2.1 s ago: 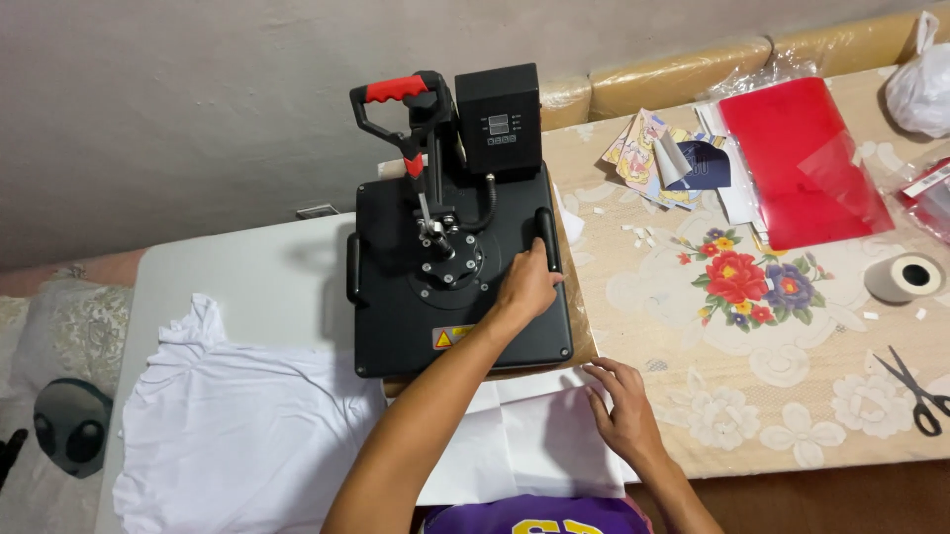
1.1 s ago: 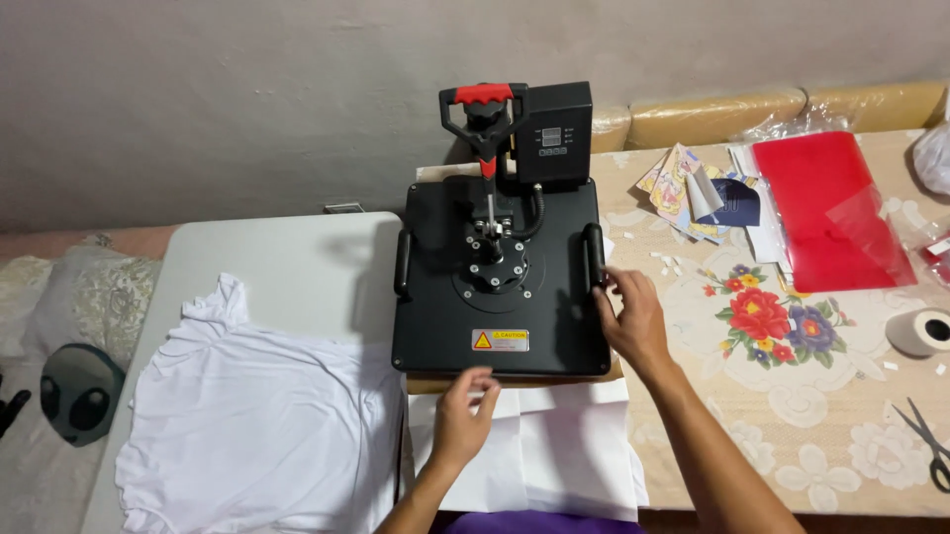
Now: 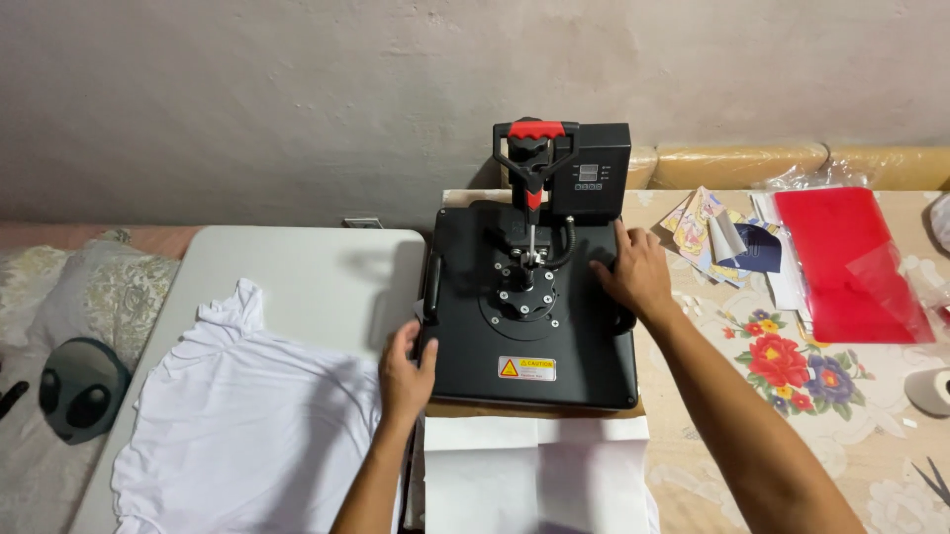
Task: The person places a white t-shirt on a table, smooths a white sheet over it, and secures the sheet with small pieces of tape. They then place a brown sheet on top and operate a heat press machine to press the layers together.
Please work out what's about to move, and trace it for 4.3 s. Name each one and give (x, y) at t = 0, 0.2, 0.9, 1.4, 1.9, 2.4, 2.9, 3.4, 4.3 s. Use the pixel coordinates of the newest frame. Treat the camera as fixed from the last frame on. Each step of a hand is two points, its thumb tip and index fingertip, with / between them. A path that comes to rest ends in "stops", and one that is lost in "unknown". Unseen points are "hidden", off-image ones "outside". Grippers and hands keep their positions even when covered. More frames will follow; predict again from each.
left hand: (433, 340)/(415, 323) (442, 294)/(422, 276) (439, 300)/(428, 278) (608, 134)/(572, 96) (584, 116)/(556, 145) (585, 120)/(561, 137) stops
right hand: (591, 268)/(617, 219) (609, 299)/(635, 271) (614, 280)/(637, 256) stops

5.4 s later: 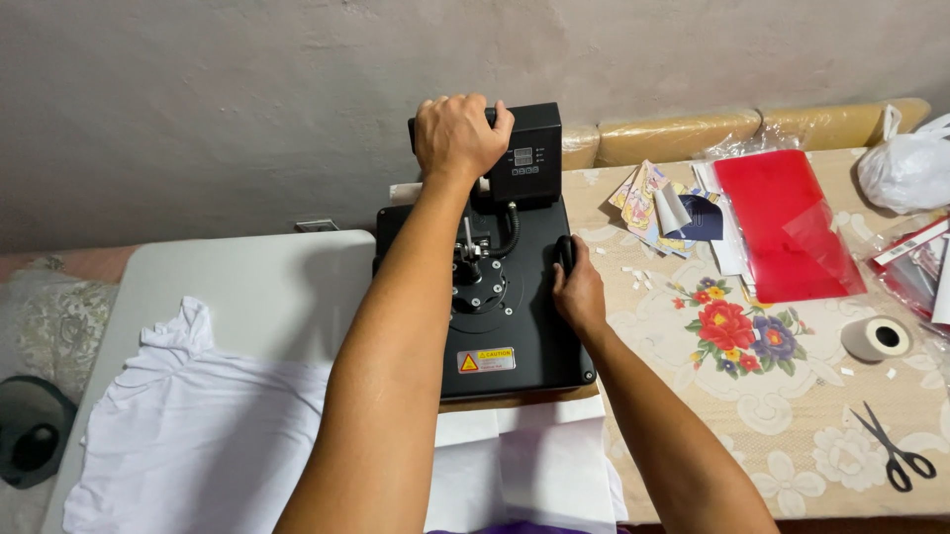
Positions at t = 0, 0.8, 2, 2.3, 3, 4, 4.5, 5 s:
left hand: (500, 103)/(477, 130) (499, 102)/(477, 133) (501, 102)/(481, 126) (503, 103)/(484, 124) (499, 108)/(481, 123) (498, 123)/(475, 119) stops

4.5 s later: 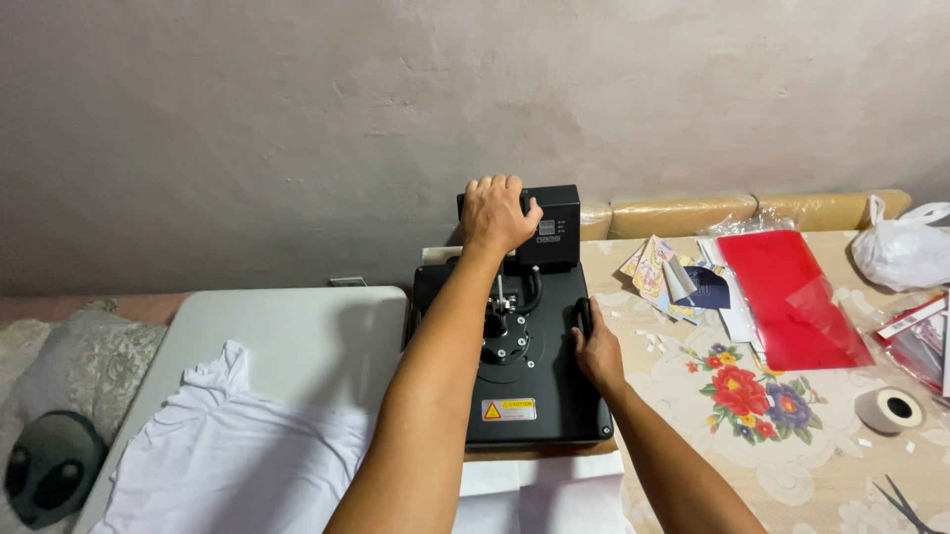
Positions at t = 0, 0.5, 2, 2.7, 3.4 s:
left hand: (535, 202)/(516, 198) (535, 203)/(517, 199) (550, 251)/(521, 232) (537, 423)/(529, 427) (544, 416)/(531, 428)

